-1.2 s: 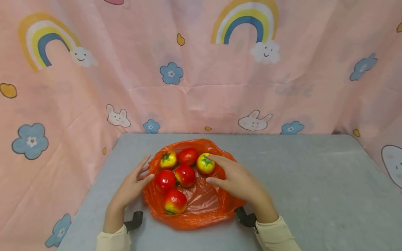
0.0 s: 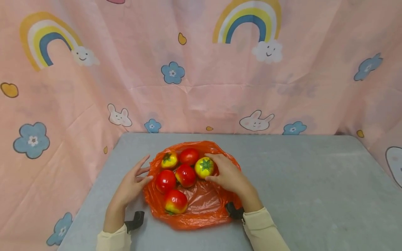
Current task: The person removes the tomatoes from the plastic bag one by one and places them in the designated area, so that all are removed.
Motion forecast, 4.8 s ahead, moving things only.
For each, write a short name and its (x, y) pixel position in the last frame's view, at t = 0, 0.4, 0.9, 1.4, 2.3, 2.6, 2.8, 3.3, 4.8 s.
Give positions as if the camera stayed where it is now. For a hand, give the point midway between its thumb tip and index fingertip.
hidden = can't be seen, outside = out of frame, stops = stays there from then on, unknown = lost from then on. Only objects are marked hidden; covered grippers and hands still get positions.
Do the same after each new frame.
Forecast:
red and yellow tomato: (205, 168) (206, 172) (206, 176) (207, 179) (213, 180) (221, 182) (222, 184) (226, 185) (261, 163)
right hand: (211, 166) (214, 170) (215, 175) (212, 179) (217, 178) (224, 179) (226, 183) (230, 183) (267, 162)

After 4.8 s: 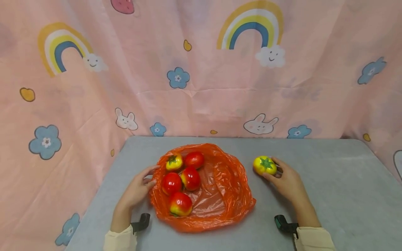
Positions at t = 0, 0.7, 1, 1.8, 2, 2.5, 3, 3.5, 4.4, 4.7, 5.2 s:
red and yellow tomato: (181, 204) (181, 204) (181, 204) (181, 204) (181, 204) (181, 204) (184, 201) (198, 193) stops
right hand: (272, 165) (272, 165) (272, 163) (226, 173) (207, 180) (184, 200) (187, 200) (204, 186) (208, 192) stops

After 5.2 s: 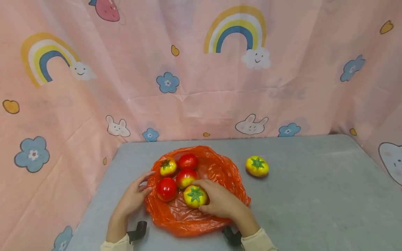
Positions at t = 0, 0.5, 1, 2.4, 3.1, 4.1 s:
red and yellow tomato: (196, 196) (199, 195) (199, 195) (219, 201) (240, 180) (269, 162)
right hand: (200, 195) (203, 193) (204, 193) (223, 199) (245, 179) (275, 159)

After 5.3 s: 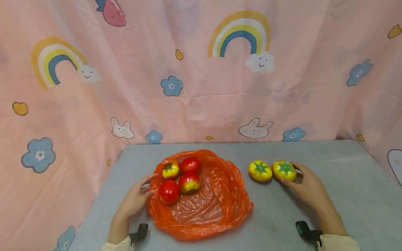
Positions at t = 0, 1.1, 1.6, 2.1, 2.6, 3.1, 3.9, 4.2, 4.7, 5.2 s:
right hand: (290, 170) (292, 166) (250, 165) (209, 168) (197, 181) (196, 184) (192, 186) (194, 189) (196, 190) (198, 189)

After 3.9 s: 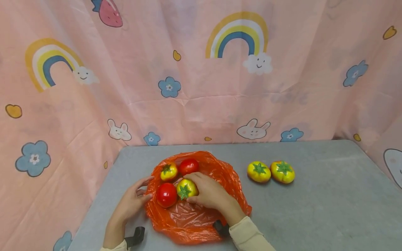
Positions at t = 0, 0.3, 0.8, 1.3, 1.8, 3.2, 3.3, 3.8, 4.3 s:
red and yellow tomato: (187, 189) (189, 191) (190, 192) (191, 191) (204, 190) (227, 196) (229, 198) (234, 200) (253, 184)
right hand: (191, 188) (193, 191) (195, 192) (196, 190) (209, 188) (231, 195) (233, 196) (239, 198) (257, 183)

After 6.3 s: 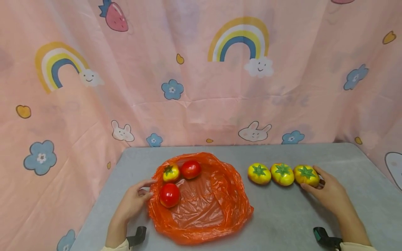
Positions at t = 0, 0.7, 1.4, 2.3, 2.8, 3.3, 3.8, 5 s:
red tomato: (190, 169) (190, 169) (190, 169) (190, 169) (190, 169) (190, 169) (190, 169) (189, 181)
right hand: (312, 173) (315, 173) (313, 172) (274, 163) (241, 164) (212, 167) (198, 173) (194, 175)

